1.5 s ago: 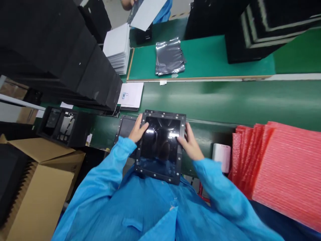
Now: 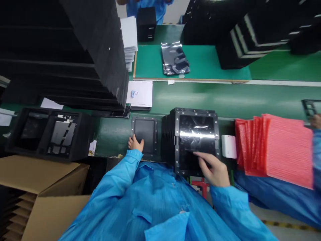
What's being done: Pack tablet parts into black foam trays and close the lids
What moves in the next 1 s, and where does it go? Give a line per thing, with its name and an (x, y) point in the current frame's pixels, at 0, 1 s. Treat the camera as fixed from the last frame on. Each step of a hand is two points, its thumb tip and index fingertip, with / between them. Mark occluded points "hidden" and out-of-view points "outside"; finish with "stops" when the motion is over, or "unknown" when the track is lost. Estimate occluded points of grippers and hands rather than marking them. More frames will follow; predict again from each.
stack of black studded trays: (193, 142) (216, 153)
left hand: (141, 140)/(133, 134) (209, 183)/(208, 167)
right hand: (199, 157)/(191, 152) (239, 156)/(223, 146)

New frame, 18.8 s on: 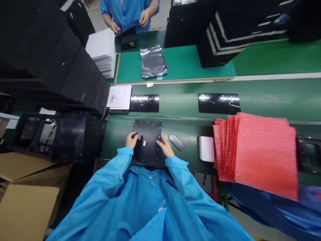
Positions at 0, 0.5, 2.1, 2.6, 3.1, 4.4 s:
left hand: (140, 135)/(138, 133) (164, 157)/(153, 140) (25, 131)/(27, 132) (33, 123)/(24, 124) (119, 156)/(121, 150) (142, 126)/(140, 119)
right hand: (157, 141)/(161, 134) (167, 148)/(164, 142) unknown

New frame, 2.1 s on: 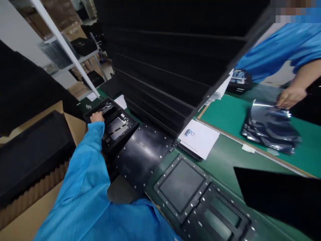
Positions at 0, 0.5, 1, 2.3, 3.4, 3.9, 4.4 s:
black lidded tray with white label: (217, 218) (217, 218) (217, 218) (224, 227) (231, 232) outside outside
black lidded tray with studs: (142, 155) (142, 155) (142, 155) (142, 155) (142, 155) (147, 150) (199, 210)
glossy black sheet: hidden hidden (213, 223) (220, 222) hidden hidden hidden
left hand: (106, 113)/(106, 113) (114, 109)/(108, 106) outside (219, 194)/(217, 180) outside (159, 149)/(152, 140) (187, 188)/(185, 181)

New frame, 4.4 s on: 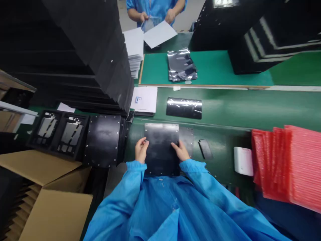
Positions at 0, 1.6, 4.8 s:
black lidded tray with studs: (161, 149) (177, 149) (176, 149)
black foam tray: (7, 184) hidden (51, 141)
left hand: (146, 142)/(145, 138) (172, 148)/(159, 139) (88, 128)/(78, 118)
right hand: (169, 141)/(170, 136) (191, 145)/(188, 144) unknown

